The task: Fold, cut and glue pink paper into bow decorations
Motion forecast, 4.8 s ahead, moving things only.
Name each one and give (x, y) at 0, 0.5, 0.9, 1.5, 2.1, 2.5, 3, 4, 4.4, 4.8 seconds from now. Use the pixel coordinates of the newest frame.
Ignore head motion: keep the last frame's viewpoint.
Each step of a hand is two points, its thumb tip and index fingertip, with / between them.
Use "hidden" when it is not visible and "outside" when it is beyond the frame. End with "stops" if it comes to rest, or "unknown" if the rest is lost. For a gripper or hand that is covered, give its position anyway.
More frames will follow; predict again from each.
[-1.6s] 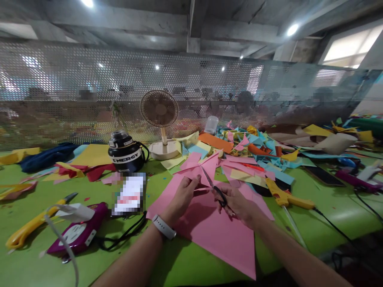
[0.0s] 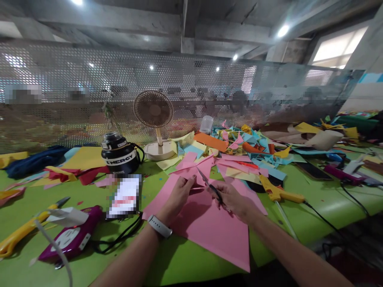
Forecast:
black-handled scissors: (210, 187) (219, 182) (225, 176) stops
folded pink paper bow piece: (196, 167) (187, 167) (197, 171) (204, 198) (208, 201) (206, 200) (206, 198) (203, 201) stops
left hand: (199, 174)/(195, 184) (187, 170)/(186, 177) (198, 176)/(195, 186) (206, 201)/(201, 217) (201, 200)/(199, 205) (200, 199)/(200, 203) (197, 201)/(199, 203) (209, 226)/(212, 221) (224, 229)/(212, 220) (228, 231)/(212, 221)
right hand: (205, 188)/(211, 197) (211, 182)/(216, 189) (225, 177)/(231, 184) (217, 200)/(214, 202) (215, 201)/(214, 204) (214, 198)/(210, 200) (213, 202)/(208, 196) stops

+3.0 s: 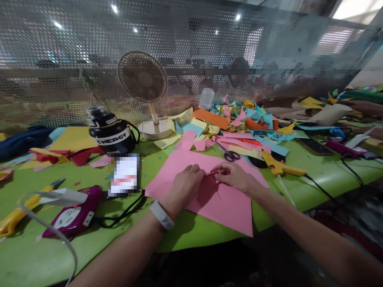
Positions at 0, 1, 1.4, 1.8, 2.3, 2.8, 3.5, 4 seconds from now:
left hand: (200, 178)/(202, 180) (213, 200)/(215, 195) (228, 202)/(215, 195) (232, 204)/(215, 195) (232, 205)/(214, 197) (231, 204)/(215, 196) (235, 209)/(212, 199) (238, 212)/(212, 197)

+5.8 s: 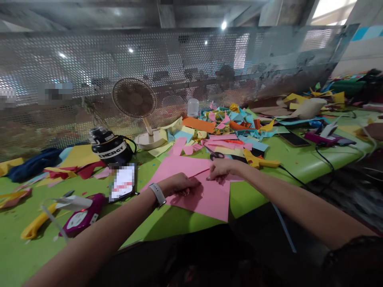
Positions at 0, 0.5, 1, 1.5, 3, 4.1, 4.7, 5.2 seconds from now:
folded pink paper bow piece: (200, 175) (203, 177) (196, 180) stops
left hand: (204, 183)/(190, 193) (193, 188)/(194, 175) (196, 197)/(195, 176) (197, 196)/(195, 176) (203, 209)/(197, 184) (199, 203)/(197, 180) (197, 204)/(197, 183) (191, 185)/(190, 185)
right hand: (206, 184)/(211, 179) (208, 185)/(212, 183) (199, 192)/(197, 181) (196, 180)/(198, 186) (198, 176)/(200, 178) stops

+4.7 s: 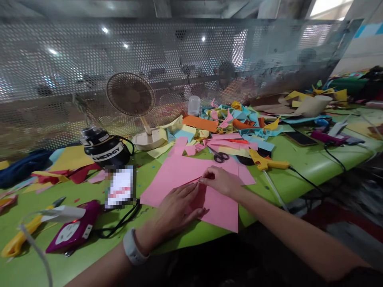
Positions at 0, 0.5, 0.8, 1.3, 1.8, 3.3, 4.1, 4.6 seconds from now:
left hand: (202, 210)/(202, 187) (195, 189)/(194, 189) (194, 186)/(194, 189) (197, 184)/(194, 189) (195, 188)/(195, 189) (200, 182)/(194, 187) stops

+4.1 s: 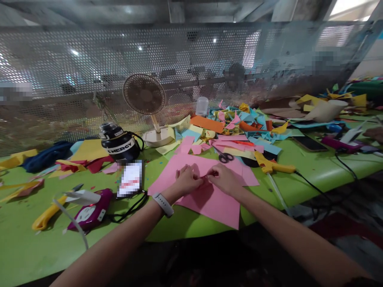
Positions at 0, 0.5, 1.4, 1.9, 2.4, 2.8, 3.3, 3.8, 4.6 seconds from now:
left hand: (202, 181)/(199, 186) (202, 178)/(198, 185) (201, 178)/(201, 177) (200, 177)/(199, 177) (211, 201)/(208, 186) (215, 204)/(207, 184) (217, 205)/(208, 184) (207, 211)/(203, 192) (200, 167)/(195, 173)
right hand: (210, 177)/(207, 177) (211, 177)/(206, 177) (210, 180)/(207, 178) (210, 182)/(207, 179) (210, 179)/(207, 179) (210, 179)/(208, 180) (209, 183)/(208, 180) (211, 185)/(208, 180) (212, 169)/(208, 172)

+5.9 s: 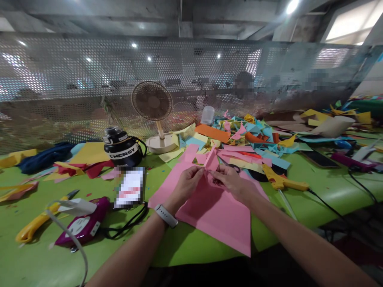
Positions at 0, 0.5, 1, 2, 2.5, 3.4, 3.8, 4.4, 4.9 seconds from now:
left hand: (208, 168)/(205, 177) (210, 169)/(205, 178) (212, 171)/(208, 179) (206, 169)/(202, 178) (209, 171)/(207, 176) (214, 174)/(211, 181) stops
right hand: (208, 173)/(215, 176) (209, 170)/(216, 176) (211, 168)/(219, 176) (212, 172)/(209, 169) (212, 172)/(209, 171) (214, 170)/(213, 170) (213, 170)/(213, 168) (212, 172)/(209, 157) (211, 171)/(211, 159)

